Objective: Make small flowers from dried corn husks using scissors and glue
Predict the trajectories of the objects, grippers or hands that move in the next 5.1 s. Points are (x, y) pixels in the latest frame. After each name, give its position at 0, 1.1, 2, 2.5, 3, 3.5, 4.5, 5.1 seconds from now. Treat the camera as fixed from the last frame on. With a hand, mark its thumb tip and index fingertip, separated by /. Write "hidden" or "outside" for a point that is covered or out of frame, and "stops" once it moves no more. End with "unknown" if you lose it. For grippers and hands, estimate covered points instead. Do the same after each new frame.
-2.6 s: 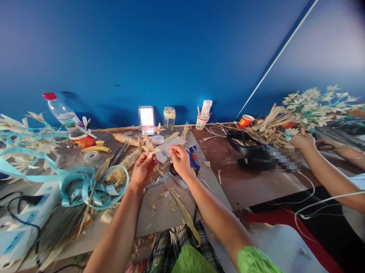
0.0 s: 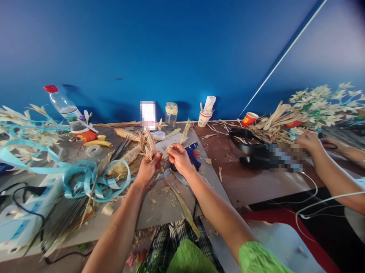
black-handled scissors: (172, 165) (172, 165) (172, 165) (172, 165) (172, 165) (172, 165) (173, 163) (177, 157)
left hand: (162, 154)/(161, 157) (164, 156)/(164, 158) (164, 155)/(163, 159) (165, 158)/(163, 161) (167, 160)/(165, 159) (166, 159)/(164, 159) (159, 155)/(157, 157) (160, 158)/(158, 159)
right hand: (168, 149)/(171, 149) (167, 150)/(167, 155) (164, 153)/(166, 158) (169, 147)/(169, 151) (170, 147)/(171, 155) (171, 147)/(173, 153) (175, 161)/(177, 157) (177, 161)/(177, 155)

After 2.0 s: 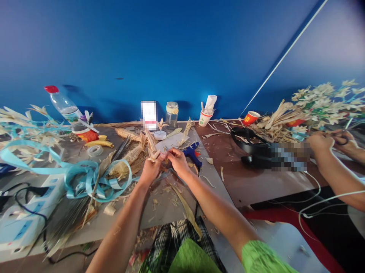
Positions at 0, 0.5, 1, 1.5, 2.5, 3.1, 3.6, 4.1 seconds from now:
black-handled scissors: (174, 164) (174, 164) (174, 164) (174, 164) (175, 163) (178, 157) (175, 153) (178, 153)
right hand: (166, 153)/(167, 157) (170, 147)/(171, 151) (171, 147)/(173, 155) (172, 147)/(175, 153) (177, 161)/(178, 157) (178, 161)/(179, 154) (174, 157)/(171, 150) (176, 159)/(174, 155)

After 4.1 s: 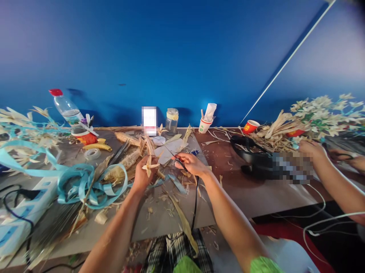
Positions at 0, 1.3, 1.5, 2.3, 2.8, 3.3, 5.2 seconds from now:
small corn husk flower: (149, 166) (149, 169) (151, 172) (142, 164) (140, 162) (138, 169) hidden
black-handled scissors: (176, 159) (179, 155) (179, 154) (178, 155) (176, 157) (167, 163) (167, 166)
short corn husk piece: hidden (167, 162) (167, 162) (167, 164) (165, 162) (157, 172) hidden
left hand: (159, 160)/(157, 161) (162, 161)/(160, 162) (162, 162)/(160, 162) (166, 163)/(161, 165) (163, 162)/(159, 163) (152, 157)/(149, 159) unknown
right hand: (173, 166)/(172, 162) (173, 160)/(174, 152) (172, 158)/(175, 150) (172, 159)/(174, 152) (170, 164)/(173, 153) (163, 169)/(164, 163) (162, 172)/(162, 166)

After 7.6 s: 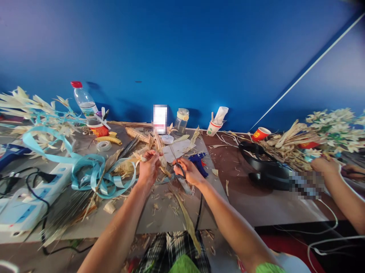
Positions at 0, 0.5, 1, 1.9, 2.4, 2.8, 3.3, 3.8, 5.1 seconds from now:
small corn husk flower: (141, 158) (154, 159) (156, 160) (156, 161) (153, 159) (154, 159) (152, 159) (157, 162) (154, 158)
black-handled scissors: (176, 162) (177, 163) (175, 163) (174, 164) (178, 161) (177, 162) (172, 172) (173, 176) (173, 176)
short corn husk piece: (164, 170) (169, 161) (170, 157) (169, 156) (166, 158) (165, 157) (164, 157) (167, 157) hidden
left hand: (160, 153)/(156, 153) (171, 158)/(166, 158) (173, 160)/(168, 160) (174, 160)/(168, 160) (172, 160)/(166, 160) (170, 159)/(164, 160) (168, 160)/(165, 159) (171, 161)/(170, 162) (167, 158)/(165, 158)
right hand: (173, 168)/(173, 166) (172, 169)/(172, 164) (172, 169)/(172, 162) (174, 170)/(169, 163) (175, 165)/(175, 163) (177, 170)/(177, 162) (176, 176)/(181, 176) (169, 156)/(172, 160) (199, 173)/(198, 175)

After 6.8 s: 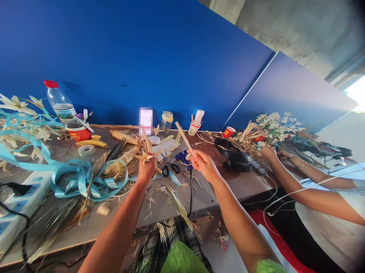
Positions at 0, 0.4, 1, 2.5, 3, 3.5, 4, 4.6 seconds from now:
small corn husk flower: (144, 158) (145, 158) (143, 159) (148, 159) (150, 162) (150, 163) (147, 161) (145, 157)
long narrow corn husk strip: (185, 140) (178, 139) (162, 147) (174, 146) (162, 154) (164, 156) (164, 156) (179, 154)
left hand: (157, 156)/(156, 157) (156, 157)/(156, 157) (155, 153)/(154, 155) (159, 155)/(157, 157) (163, 157)/(161, 159) (166, 158)/(162, 161) (162, 156)/(160, 159) (156, 153)/(153, 156)
right hand: (192, 155)/(188, 152) (181, 153)/(179, 155) (165, 154)/(164, 156) (182, 142)/(180, 156) (165, 155)/(169, 166) (166, 158)/(174, 165) (167, 157)/(175, 167) (177, 146)/(177, 161)

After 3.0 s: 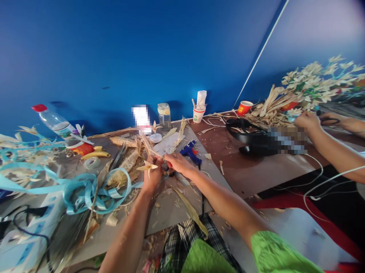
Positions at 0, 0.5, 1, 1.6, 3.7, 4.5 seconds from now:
small corn husk flower: (149, 167) (148, 168) (145, 167) (141, 163) hidden (154, 166)
long narrow corn husk strip: (160, 155) (162, 157) (162, 158) (178, 152) (178, 164) (173, 156)
left hand: (162, 158)/(160, 161) (164, 160)/(162, 162) (160, 158)/(159, 162) (153, 156)/(151, 159) unknown
right hand: (164, 155)/(170, 167) (165, 158)/(174, 166) (164, 158)/(176, 168) (173, 144)/(177, 160) (169, 151)/(169, 151) (175, 161)/(175, 162)

